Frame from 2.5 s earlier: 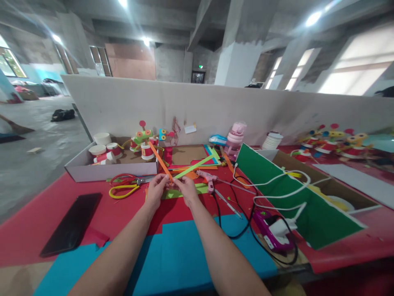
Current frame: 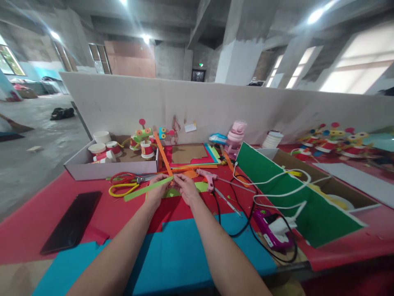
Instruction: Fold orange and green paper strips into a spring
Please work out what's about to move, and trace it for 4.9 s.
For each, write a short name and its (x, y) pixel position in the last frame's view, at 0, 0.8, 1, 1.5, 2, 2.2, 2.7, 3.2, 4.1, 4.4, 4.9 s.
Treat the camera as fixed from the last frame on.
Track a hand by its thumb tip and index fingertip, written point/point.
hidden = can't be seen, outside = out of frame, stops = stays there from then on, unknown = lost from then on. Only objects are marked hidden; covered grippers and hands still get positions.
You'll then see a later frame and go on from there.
right hand: (174, 176)/(174, 176) (173, 176)/(173, 176) (174, 174)/(173, 175) (172, 176)/(172, 176) (171, 177)/(172, 177) (172, 177)/(173, 178) (172, 176)/(174, 177) (171, 178)/(173, 179) (177, 172)/(179, 177) (198, 163)/(199, 169) (214, 162)/(211, 166)

